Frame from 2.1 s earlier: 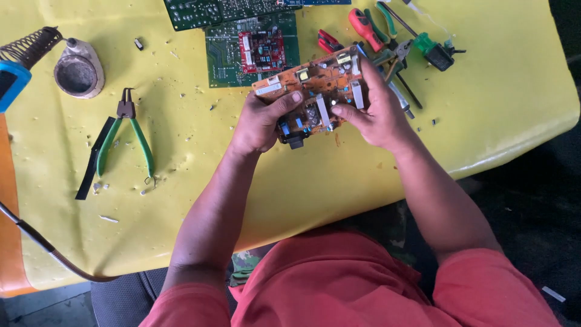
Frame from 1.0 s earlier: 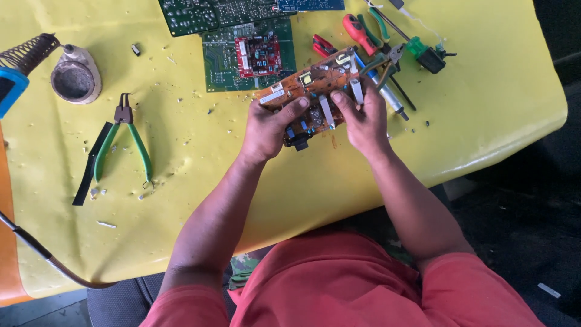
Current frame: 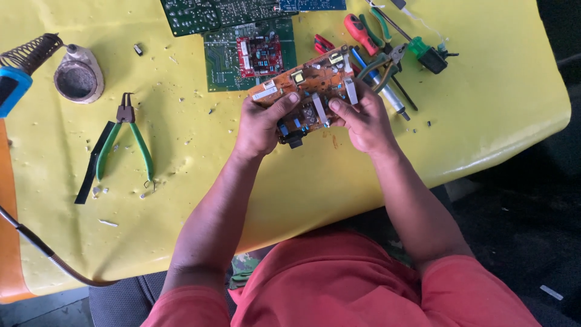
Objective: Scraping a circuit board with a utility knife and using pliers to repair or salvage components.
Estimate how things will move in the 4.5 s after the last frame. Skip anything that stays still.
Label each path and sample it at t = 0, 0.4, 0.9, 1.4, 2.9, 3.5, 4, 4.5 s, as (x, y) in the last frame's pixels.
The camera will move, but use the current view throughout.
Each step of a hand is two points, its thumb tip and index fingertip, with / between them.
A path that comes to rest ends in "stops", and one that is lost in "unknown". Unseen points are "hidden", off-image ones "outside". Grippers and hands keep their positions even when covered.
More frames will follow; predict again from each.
brown circuit board: (305, 95) (305, 96) (296, 96) (287, 93) stops
red utility knife: (325, 45) (325, 45) (325, 45) (325, 45) (325, 45) (363, 43) outside outside
left hand: (308, 97)/(300, 82) (309, 95)/(299, 84) (288, 90)/(285, 78) (269, 83)/(264, 71) (270, 82)/(266, 72) (274, 92)/(270, 74) (277, 87)/(273, 76) (276, 85)/(270, 75)
right hand: (332, 102)/(334, 94) (332, 110)/(337, 74) (328, 104)/(334, 65) (355, 79)/(360, 67) (372, 54)/(372, 50) (330, 67)/(341, 54) (382, 13)/(365, 1) (379, 51)/(363, 45)

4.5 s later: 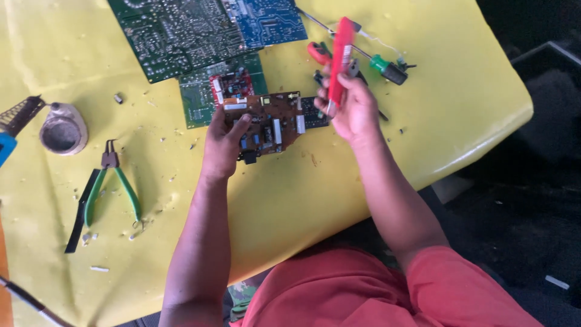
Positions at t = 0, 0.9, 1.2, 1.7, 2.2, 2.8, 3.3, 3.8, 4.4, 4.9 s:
brown circuit board: (263, 124) (261, 122) (260, 106) (259, 101) (264, 107) (266, 109) stops
red utility knife: (340, 64) (293, 123) (298, 121) (278, 109) (274, 108) (288, 101) (288, 94) (299, 80) (295, 95) (282, 92)
left hand: (249, 116)/(243, 107) (234, 109)/(236, 107) (225, 110)/(229, 99) (234, 117)/(239, 92) (240, 118)/(245, 91) (240, 118)/(245, 92) (240, 125)/(246, 105) (242, 118)/(248, 101) (258, 117)/(255, 100) (250, 110)/(255, 102)
right hand: (338, 75)/(324, 70) (298, 114)/(303, 102) (308, 110)/(313, 92) (290, 99)/(295, 84) (286, 102)/(290, 88) (286, 104)/(286, 96) (286, 109)/(291, 97) (294, 101)/(297, 90) (296, 104)/(300, 94) (290, 103)/(294, 93)

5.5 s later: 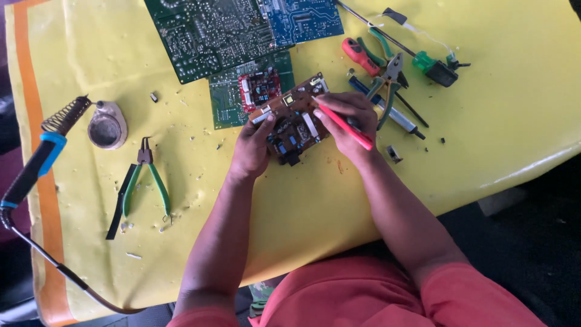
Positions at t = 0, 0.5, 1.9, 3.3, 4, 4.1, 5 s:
red utility knife: (345, 126) (343, 129) (341, 137) (340, 136) (340, 136) (345, 133) (354, 118)
right hand: (315, 112)/(318, 100) (314, 117)/(312, 108) (312, 122)/(310, 116) (312, 123)/(310, 114) (313, 122)/(310, 113) (314, 124)/(313, 116) (320, 112)/(320, 105)

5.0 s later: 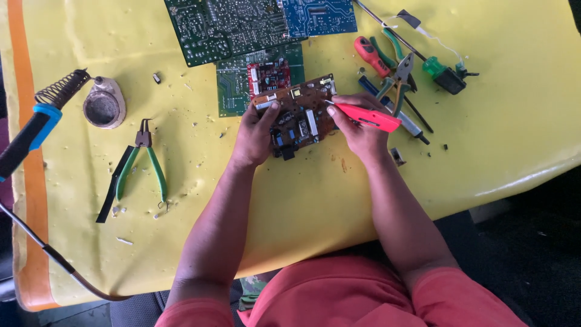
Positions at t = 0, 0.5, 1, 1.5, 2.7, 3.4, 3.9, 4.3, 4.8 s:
red utility knife: (366, 116) (366, 115) (358, 129) (360, 129) (360, 127) (357, 126) (359, 122) (364, 115) (366, 120)
right hand: (331, 108)/(333, 100) (331, 108)/(332, 101) (325, 120)/(326, 112) (326, 119)/(327, 111) (325, 121)/(326, 113) (325, 117)/(326, 108) (325, 115)/(328, 105) (325, 109)/(330, 101) (327, 110)/(332, 102)

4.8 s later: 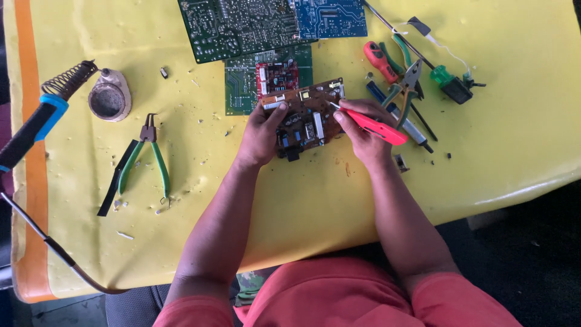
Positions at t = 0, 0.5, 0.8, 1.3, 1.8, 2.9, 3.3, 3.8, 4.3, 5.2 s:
right hand: (336, 115)/(340, 106) (334, 112)/(340, 105) (333, 111)/(339, 103) (335, 112)/(341, 104) (335, 111)/(340, 105) (334, 112)/(338, 106) (335, 110)/(339, 104) (335, 111)/(339, 107) (338, 109)/(343, 105) (345, 108)/(350, 102)

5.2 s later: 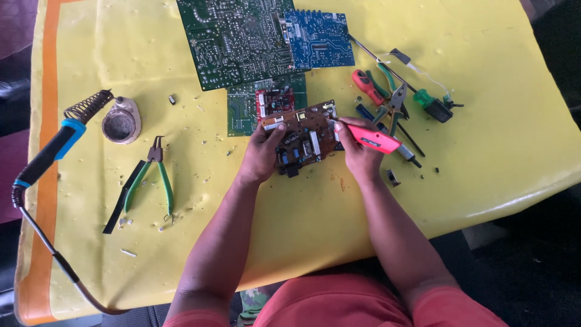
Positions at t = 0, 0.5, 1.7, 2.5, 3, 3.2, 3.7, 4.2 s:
red utility knife: (371, 138) (368, 138) (345, 157) (350, 152) (346, 155) (346, 155) (348, 156) (350, 152)
left hand: (281, 127)/(284, 117) (282, 127)/(285, 118) (282, 128)/(284, 119) (284, 122)/(286, 105) (282, 122)/(283, 107) (282, 122)/(283, 108) (284, 123)/(286, 108) (284, 124)/(287, 110)
right hand: (336, 127)/(340, 122) (332, 129)/(336, 124) (325, 141)/(322, 134) (327, 135)/(328, 126) (327, 138)/(325, 131) (326, 138)/(325, 130) (327, 136)/(327, 127) (327, 134)/(330, 124)

